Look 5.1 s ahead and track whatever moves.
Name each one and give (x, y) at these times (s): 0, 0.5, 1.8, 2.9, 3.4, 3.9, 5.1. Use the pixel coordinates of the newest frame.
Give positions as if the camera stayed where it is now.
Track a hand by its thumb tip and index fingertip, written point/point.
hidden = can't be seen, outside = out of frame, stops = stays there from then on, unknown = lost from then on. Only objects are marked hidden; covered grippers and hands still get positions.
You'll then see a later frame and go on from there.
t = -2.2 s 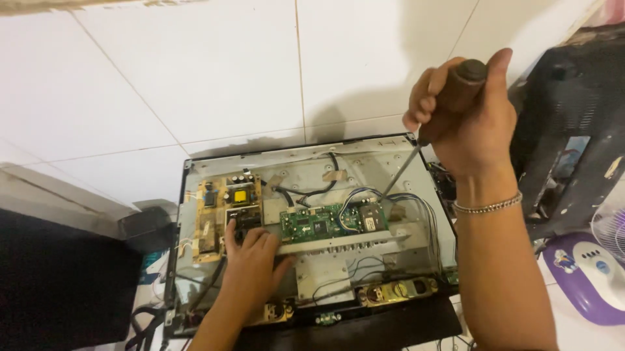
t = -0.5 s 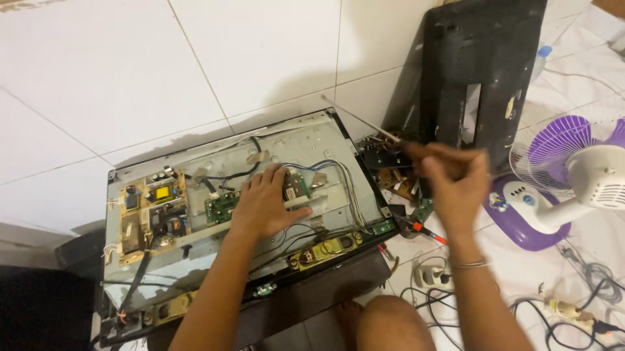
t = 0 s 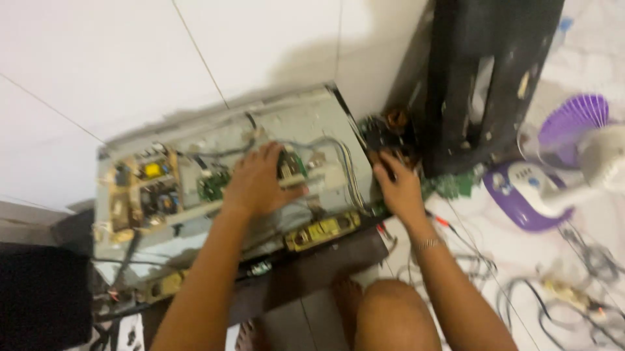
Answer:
long brown-handled screwdriver: (372, 155) (377, 151) (361, 200) hidden hidden hidden hidden
small green-handled screwdriver: hidden hidden hidden (319, 131) (306, 127) (302, 129) (292, 133)
left hand: (306, 196)/(281, 148) (308, 196)/(284, 146) (287, 194)/(268, 139) (309, 188)/(289, 138) (309, 186)/(294, 141) (306, 185)/(293, 141) (308, 188)/(281, 141)
right hand: (377, 165)/(381, 154) (381, 163)/(383, 153) (365, 231)/(361, 223) (309, 132)/(312, 128) (306, 119)/(309, 118) (300, 123)/(302, 121) (285, 123)/(295, 122)

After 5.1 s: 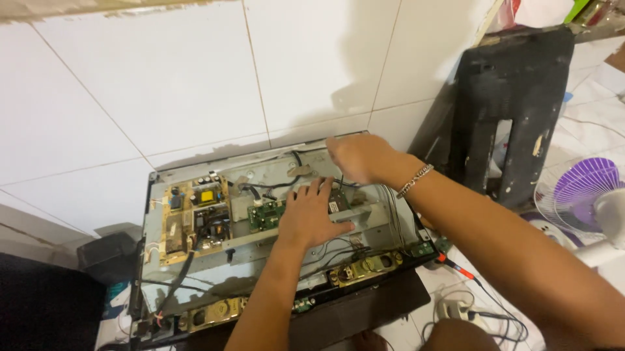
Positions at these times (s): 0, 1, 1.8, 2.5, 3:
left hand: (359, 224)/(331, 179) (357, 222)/(331, 178) (362, 216)/(333, 181) (339, 186)/(336, 184) (348, 180)/(344, 178)
right hand: (337, 164)/(345, 164) (343, 155)/(333, 150) (344, 163)/(341, 156) (347, 159)/(347, 156) (384, 129)/(385, 128)

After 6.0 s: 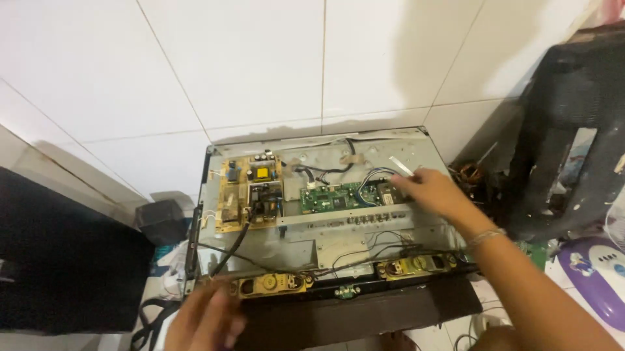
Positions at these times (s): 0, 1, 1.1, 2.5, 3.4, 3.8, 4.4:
small green-handled screwdriver: hidden hidden hidden (359, 254) (358, 261) (350, 263) (361, 257)
left hand: (228, 291)/(232, 282) (311, 202)/(296, 202) (304, 200)/(295, 201) (329, 210)/(329, 205) (327, 211)/(324, 217) stops
right hand: (379, 185)/(401, 187) (388, 184)/(396, 196) (388, 184)/(397, 194) (367, 257)/(357, 263) (364, 259)/(353, 264) (351, 260)/(345, 261) (359, 262)/(361, 253)

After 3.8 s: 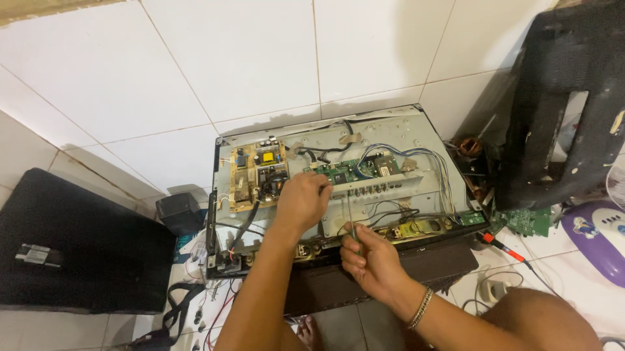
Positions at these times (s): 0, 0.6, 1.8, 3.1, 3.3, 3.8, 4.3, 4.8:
small green-handled screwdriver: (353, 230) (363, 224) (360, 246) (349, 247) (346, 250) (346, 249) (350, 252) (353, 249)
left hand: (330, 186)/(327, 191) (330, 187)/(329, 191) (352, 206)/(356, 225) (351, 203)/(357, 212) stops
right hand: (355, 228)/(349, 229) (362, 229)/(364, 221) (366, 236)/(351, 245) (348, 238)/(345, 240) (343, 238)/(344, 240) (343, 237)/(345, 239) (346, 235)/(355, 236) (348, 240)/(351, 244)

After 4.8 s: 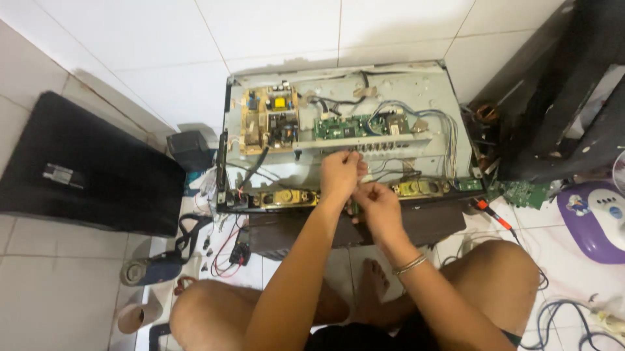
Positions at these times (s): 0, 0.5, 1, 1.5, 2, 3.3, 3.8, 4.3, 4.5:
small green-handled screwdriver: (353, 198) (358, 187) (356, 189) (358, 194) (358, 197) (364, 189) (358, 187) (356, 189) (355, 197)
left hand: (359, 157)/(365, 162) (363, 156)/(362, 160) (351, 153)/(353, 158) (355, 154)/(354, 156) (355, 152)/(354, 154) (370, 160)/(362, 163) (365, 157)/(363, 159) (364, 153)/(366, 166) (361, 152)/(366, 160)

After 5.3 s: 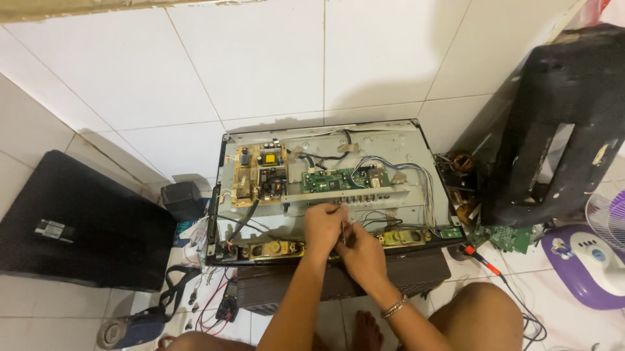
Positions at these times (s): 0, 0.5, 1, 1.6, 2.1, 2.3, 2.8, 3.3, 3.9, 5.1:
small green-handled screwdriver: (345, 237) (345, 245) (344, 236) (345, 241) (353, 254) (347, 242) hidden hidden (364, 238) (360, 243)
left hand: (346, 207)/(347, 216) (349, 208)/(350, 211) (348, 204)/(345, 209) (347, 203)/(346, 214) (343, 207)/(342, 209) (291, 217)/(294, 222) (184, 348)/(185, 347) (190, 339)/(192, 341) (260, 229)/(259, 229) (360, 211)/(353, 210)
right hand: (339, 244)/(346, 241) (342, 232)/(336, 233) (342, 229)/(341, 241) (337, 219)/(342, 225) (342, 234)/(345, 239) (344, 252)/(342, 244) unknown

